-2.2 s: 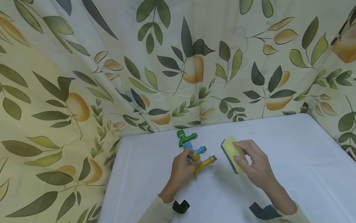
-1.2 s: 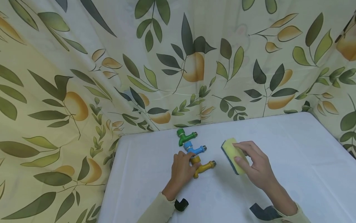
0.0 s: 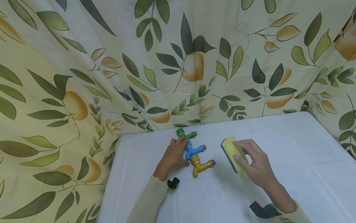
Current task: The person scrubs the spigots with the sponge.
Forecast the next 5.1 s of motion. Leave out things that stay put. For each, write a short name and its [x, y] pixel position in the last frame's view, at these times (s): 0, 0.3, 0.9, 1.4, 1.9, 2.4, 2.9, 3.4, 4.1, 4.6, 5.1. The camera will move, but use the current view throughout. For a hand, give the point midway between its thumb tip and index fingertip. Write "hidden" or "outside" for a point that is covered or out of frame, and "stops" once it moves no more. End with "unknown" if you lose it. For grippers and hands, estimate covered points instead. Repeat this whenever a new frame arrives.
yellow sponge: [233, 153] [233, 154] [233, 154] [227, 149] [216, 150] [215, 158] [218, 155] [220, 147] [222, 147] [221, 145] [213, 154]
blue spigot: [193, 151] [193, 150] [189, 149] [191, 147] [202, 156] [201, 152] [202, 155] [208, 158] [206, 156] [206, 156] [205, 165]
left hand: [195, 150] [195, 150] [192, 148] [193, 147] [208, 155] [212, 156] stops
right hand: [240, 149] [240, 150] [240, 150] [234, 145] [222, 149] [219, 156] [220, 157] [223, 151] [225, 150] [225, 148] [220, 155]

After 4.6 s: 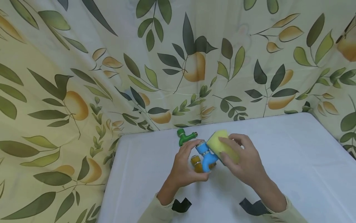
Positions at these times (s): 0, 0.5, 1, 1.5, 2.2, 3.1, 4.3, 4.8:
yellow sponge: [222, 146] [214, 155] [218, 160] [227, 149] [225, 152] [216, 159] [219, 163] [218, 153]
blue spigot: [207, 157] [207, 166] [203, 150] [207, 157] [207, 159] [201, 156] [200, 158] [205, 162]
right hand: [226, 149] [221, 156] [224, 159] [230, 152] [227, 153] [223, 162] [223, 163] [222, 154]

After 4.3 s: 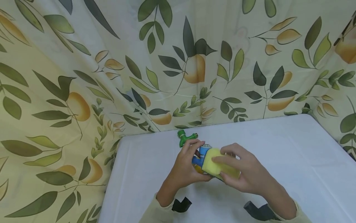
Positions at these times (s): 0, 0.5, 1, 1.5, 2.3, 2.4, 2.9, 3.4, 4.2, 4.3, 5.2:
yellow sponge: [219, 163] [218, 153] [218, 152] [218, 150] [219, 151] [216, 157] [218, 154] [218, 154] [216, 156] [220, 152] [217, 149]
blue spigot: [200, 159] [205, 162] [208, 163] [208, 162] [207, 159] [203, 163] [207, 161] [206, 159] [203, 160] [206, 157] [205, 163]
left hand: [216, 158] [216, 157] [218, 157] [217, 156] [208, 154] [207, 155] [209, 154] [209, 152] [205, 150] [207, 152] [217, 164]
right hand: [223, 163] [222, 154] [224, 154] [224, 152] [224, 151] [222, 154] [222, 152] [223, 155] [222, 154] [225, 151] [225, 149]

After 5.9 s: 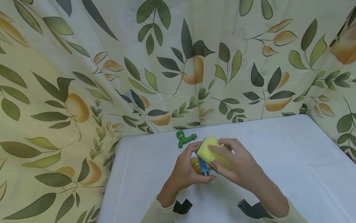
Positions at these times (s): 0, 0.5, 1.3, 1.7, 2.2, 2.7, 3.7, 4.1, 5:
yellow sponge: [213, 154] [218, 148] [216, 152] [218, 152] [219, 148] [205, 155] [220, 144] [215, 148] [212, 151]
blue spigot: [203, 164] [204, 159] [203, 157] [196, 148] [197, 143] [192, 141] [197, 145] [197, 145] [196, 149]
left hand: [215, 162] [217, 164] [208, 150] [196, 141] [195, 139] [196, 138] [194, 138] [196, 133] [206, 148]
right hand: [218, 153] [220, 149] [223, 150] [224, 150] [227, 143] [212, 150] [223, 145] [221, 146] [218, 148]

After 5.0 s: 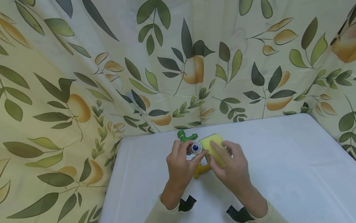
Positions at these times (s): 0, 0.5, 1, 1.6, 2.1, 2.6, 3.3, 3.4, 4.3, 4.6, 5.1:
yellow sponge: [213, 150] [222, 145] [215, 150] [215, 145] [222, 140] [222, 143] [220, 145] [218, 149] [235, 145] [235, 148] [237, 149]
left hand: [206, 147] [204, 147] [209, 152] [212, 154] [206, 150] [199, 146] [203, 147] [203, 146] [197, 142] [196, 144] [186, 135]
right hand: [218, 148] [224, 147] [221, 147] [219, 142] [225, 140] [233, 141] [225, 146] [225, 147] [240, 144] [240, 146] [242, 147]

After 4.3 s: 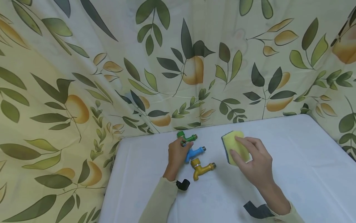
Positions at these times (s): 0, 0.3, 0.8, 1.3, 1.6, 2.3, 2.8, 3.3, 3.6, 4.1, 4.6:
yellow sponge: [235, 147] [235, 149] [237, 150] [237, 151] [238, 153] [217, 145] [205, 152] [215, 152] [211, 157] [222, 146] [216, 154]
green spigot: [185, 139] [185, 139] [185, 139] [185, 140] [179, 139] [196, 151] [201, 163] [203, 159] [199, 148] [205, 158] [202, 164]
left hand: [196, 143] [196, 145] [186, 136] [188, 139] [182, 139] [198, 150] [209, 154] [212, 155] stops
right hand: [240, 145] [240, 147] [242, 148] [242, 149] [243, 150] [222, 144] [212, 152] [218, 151] [216, 154] [224, 150] [223, 154]

